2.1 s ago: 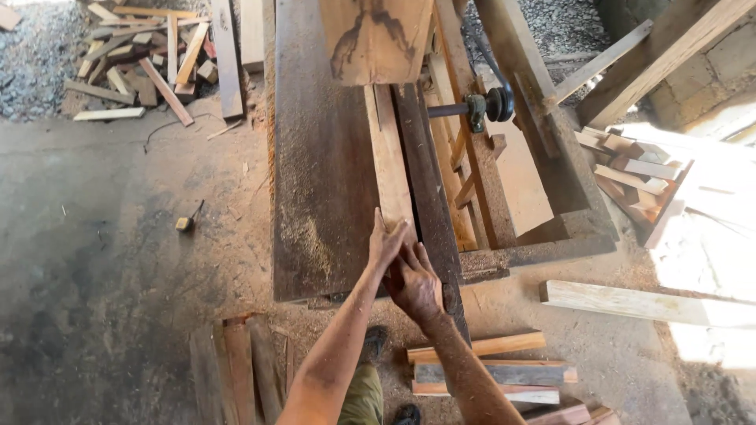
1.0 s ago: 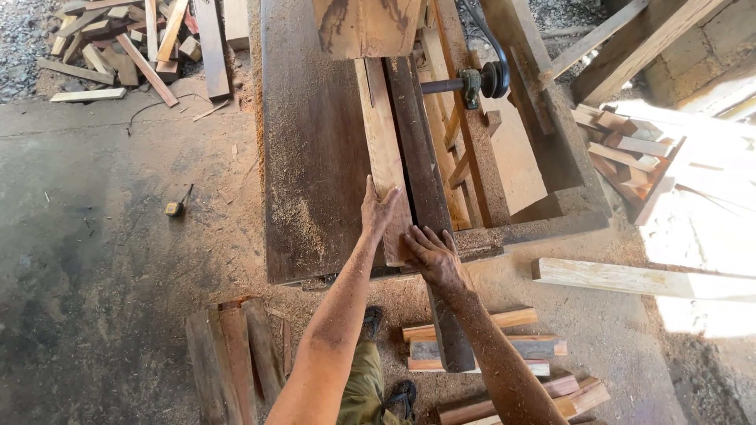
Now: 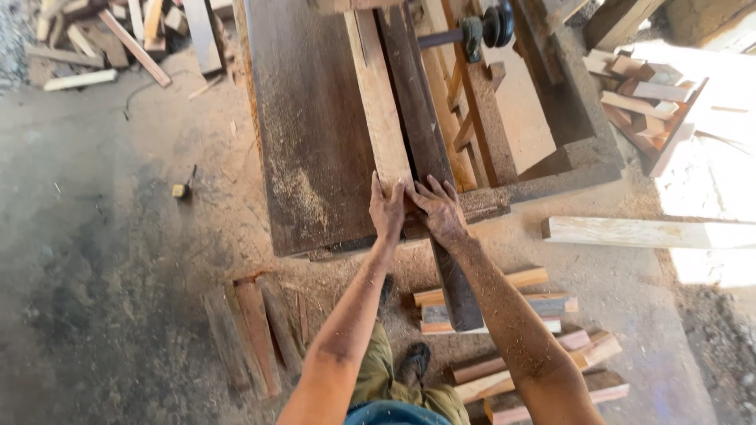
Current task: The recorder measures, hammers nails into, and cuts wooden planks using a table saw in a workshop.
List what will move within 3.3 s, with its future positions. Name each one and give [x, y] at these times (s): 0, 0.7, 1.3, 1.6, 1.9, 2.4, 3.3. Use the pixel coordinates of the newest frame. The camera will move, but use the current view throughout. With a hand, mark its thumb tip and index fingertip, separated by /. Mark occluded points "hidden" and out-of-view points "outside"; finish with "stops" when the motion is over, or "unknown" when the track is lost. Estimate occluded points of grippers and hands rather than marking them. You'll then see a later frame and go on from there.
pale sawn wooden plank: [380, 104] [379, 100] [380, 86] [382, 92] [381, 87] [382, 81] [385, 67]
left hand: [402, 183]/[373, 171] [397, 168]/[370, 158] [394, 155]/[367, 146] [393, 156]/[366, 146] [393, 156]/[366, 146] [395, 146]/[369, 137] [371, 128]/[382, 126]
right hand: [416, 202]/[408, 184] [417, 192]/[403, 171] [416, 181]/[401, 159] [413, 183]/[398, 161] [411, 186]/[398, 163] [411, 176]/[400, 153] [419, 162]/[402, 142]

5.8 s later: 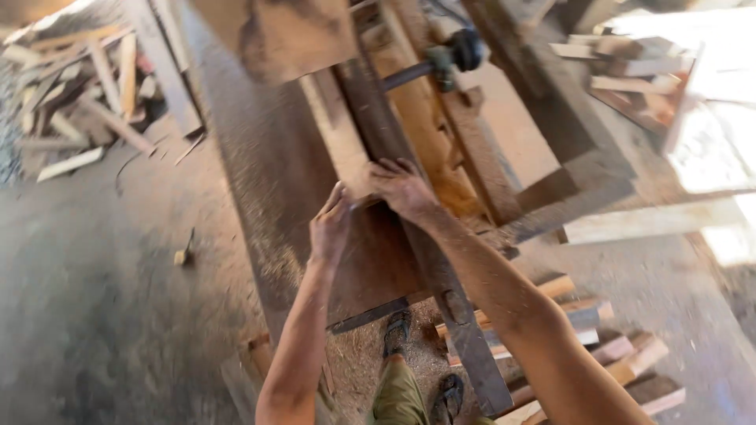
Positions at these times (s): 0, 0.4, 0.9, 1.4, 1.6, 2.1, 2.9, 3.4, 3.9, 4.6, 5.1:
pale sawn wooden plank: [337, 124] [331, 119] [332, 122] [332, 119] [331, 116] [330, 108] [330, 106] [328, 99] [329, 94] [336, 93] hidden
thin wood slab with a grey weathered face: hidden [310, 105] [312, 108] [314, 112] [314, 112] [313, 108] [315, 109] [314, 105] [316, 103] [298, 111] [260, 102]
left hand: [346, 202]/[346, 186] [346, 201]/[342, 184] [342, 193]/[339, 177] [341, 185]/[337, 169] [339, 183]/[336, 167] [337, 174]/[334, 160] [333, 164]/[330, 149] [332, 157]/[327, 141] [326, 143]/[321, 127] [317, 137]/[286, 114] [303, 202]/[285, 192]
right hand: [386, 176]/[379, 159] [369, 186]/[360, 169] [368, 181]/[358, 161] [366, 175]/[356, 153] [364, 172]/[354, 151] [361, 165]/[352, 144] [359, 153]/[348, 134] [355, 145]/[345, 126] [351, 129]/[341, 111] [353, 99]/[358, 77] [524, 213]/[535, 218]

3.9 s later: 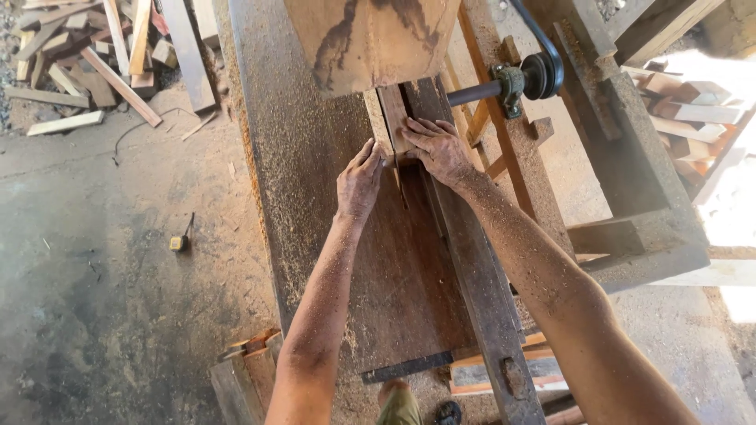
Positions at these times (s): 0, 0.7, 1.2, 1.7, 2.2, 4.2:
pale sawn wooden plank: [393, 109] [402, 109] hidden hidden hidden outside
thin wood slab with a grey weathered face: [376, 116] [353, 121] [319, 103] [354, 327] [335, 375] [255, 265]
left hand: [379, 161]/[376, 143] [365, 150]/[335, 120] [342, 223]/[323, 209] outside outside unknown
right hand: [410, 150]/[402, 128] [414, 115]/[424, 91] [594, 276]/[603, 283] outside/[394, 408] outside [290, 391]/[297, 405]

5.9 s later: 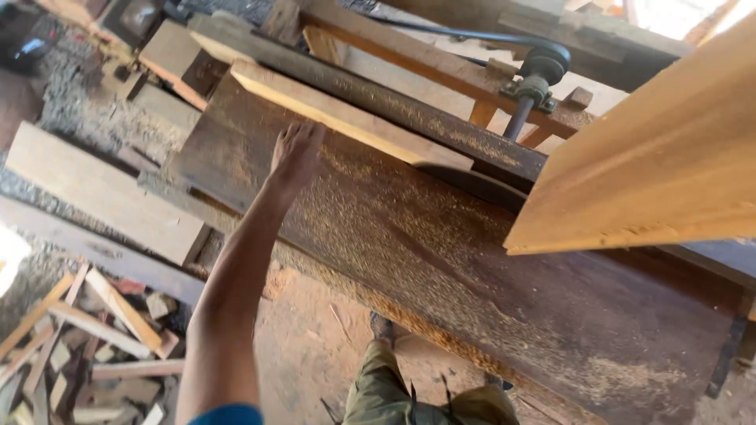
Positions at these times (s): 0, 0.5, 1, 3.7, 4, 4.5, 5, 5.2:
pale sawn wooden plank: [348, 122] [309, 112] [230, 265] outside outside outside outside outside
left hand: [311, 148]/[318, 131] [295, 118]/[305, 104] [214, 285]/[212, 275] outside outside outside outside outside

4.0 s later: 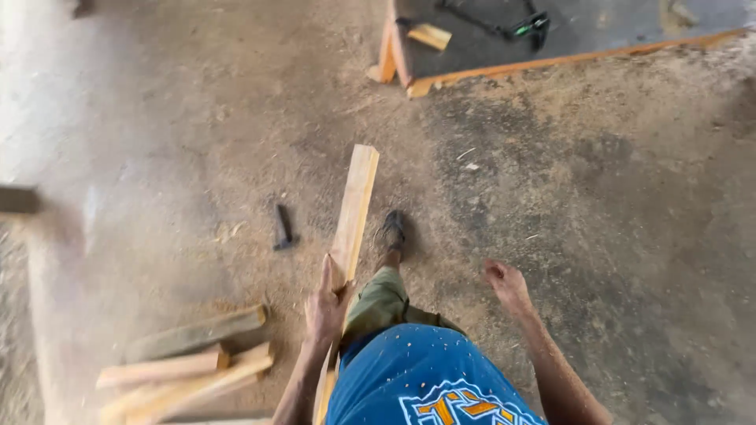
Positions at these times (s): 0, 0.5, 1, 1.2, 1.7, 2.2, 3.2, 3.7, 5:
pale sawn wooden plank: [339, 277] [406, 142] [475, 73] [500, 58] [517, 54] [518, 51] [521, 46] [519, 49] [551, 192]
combination square with steel blade: [533, 21] [533, 21] [552, 37] [624, 52] [587, 66] [583, 64] [584, 57] [584, 54] hidden
left hand: [352, 288]/[320, 258] [415, 163]/[394, 125] [490, 74]/[476, 36] [515, 61]/[507, 21] [529, 64]/[533, 17] [530, 61]/[534, 14] [540, 50]/[540, 3] [538, 50]/[539, 4] [569, 209]/[549, 208]
right hand: [485, 274]/[484, 266] [539, 75]/[540, 84] [566, 32]/[567, 28] [640, 65]/[645, 52] [615, 68]/[613, 62] [609, 66]/[608, 60] [611, 60]/[607, 54] [612, 59]/[607, 52] unknown

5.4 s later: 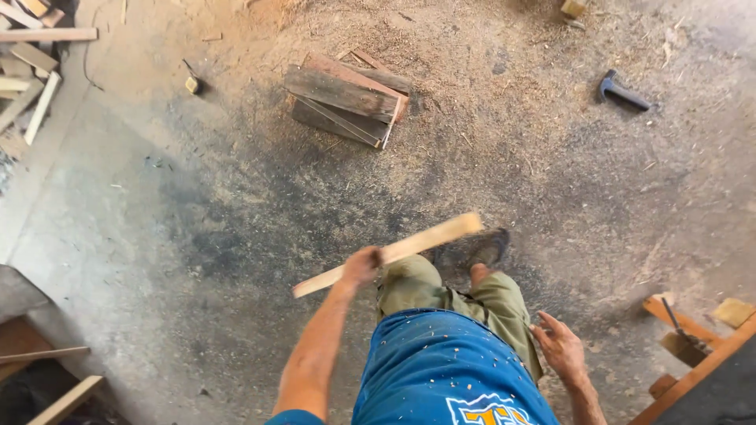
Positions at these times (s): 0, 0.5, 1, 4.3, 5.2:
pale sawn wooden plank: [387, 254] [282, 246] [231, 218] stops
thick weathered wooden plank: [575, 7] [575, 7] [575, 7] outside outside
left hand: [378, 268]/[381, 259] [317, 250]/[310, 255] [388, 221]/[382, 220] outside outside
right hand: [534, 328]/[543, 313] [583, 309]/[576, 303] [570, 162]/[572, 160] outside outside

